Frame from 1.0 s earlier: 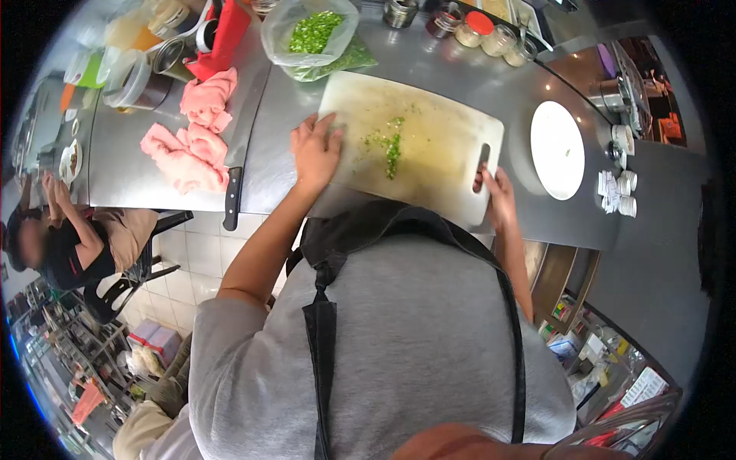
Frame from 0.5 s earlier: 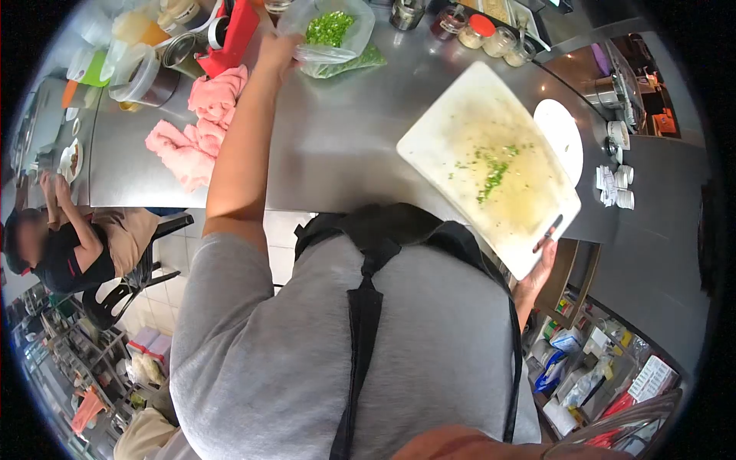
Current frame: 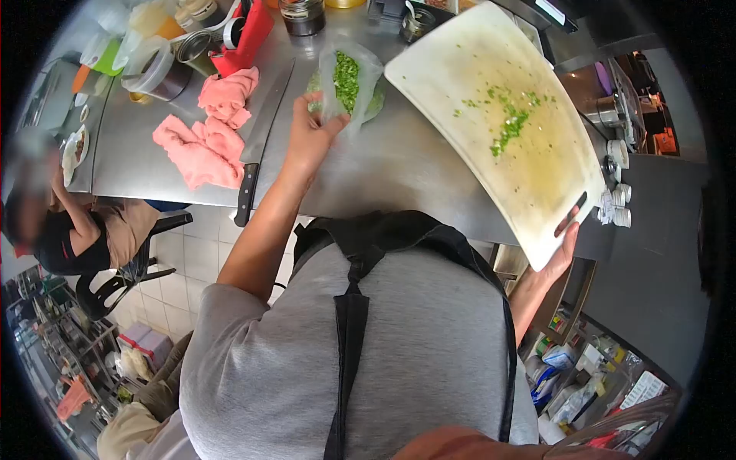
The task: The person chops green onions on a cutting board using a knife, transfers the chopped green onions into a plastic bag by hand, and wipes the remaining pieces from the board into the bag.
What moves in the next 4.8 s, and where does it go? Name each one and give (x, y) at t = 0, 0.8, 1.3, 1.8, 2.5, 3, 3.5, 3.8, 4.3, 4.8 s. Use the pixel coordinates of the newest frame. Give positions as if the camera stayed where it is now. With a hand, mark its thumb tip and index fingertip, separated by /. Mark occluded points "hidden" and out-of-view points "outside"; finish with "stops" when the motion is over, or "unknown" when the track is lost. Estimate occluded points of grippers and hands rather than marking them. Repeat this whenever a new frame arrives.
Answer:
white plastic cutting board: (504, 129) (510, 98) (499, 94) (478, 85) (461, 78) (451, 70) (467, 67) (454, 65) (451, 64) (459, 73)
open clear plastic bag of chopped green onions: (347, 80) (360, 75) (360, 79) (347, 74) (332, 75) stops
flat clear packet of chopped greens: (366, 103) (320, 108) stops
left hand: (342, 113)/(322, 91) (361, 80)/(377, 73) (358, 64)/(363, 56) (347, 14)/(353, 15) (469, 40)/(471, 16) (474, 91)/(475, 67) (392, 38)/(398, 20) (491, 91)/(498, 42) (476, 66)/(461, 20) (491, 77)/(471, 27)
right hand: (573, 227)/(572, 207) (579, 193)/(578, 179) (580, 182)/(576, 166) (571, 159)/(568, 144) (560, 136)/(557, 119) (557, 123)/(554, 106) (568, 126)/(564, 107) (563, 118)/(561, 100) (560, 116)/(560, 97) (574, 130)/(574, 111)

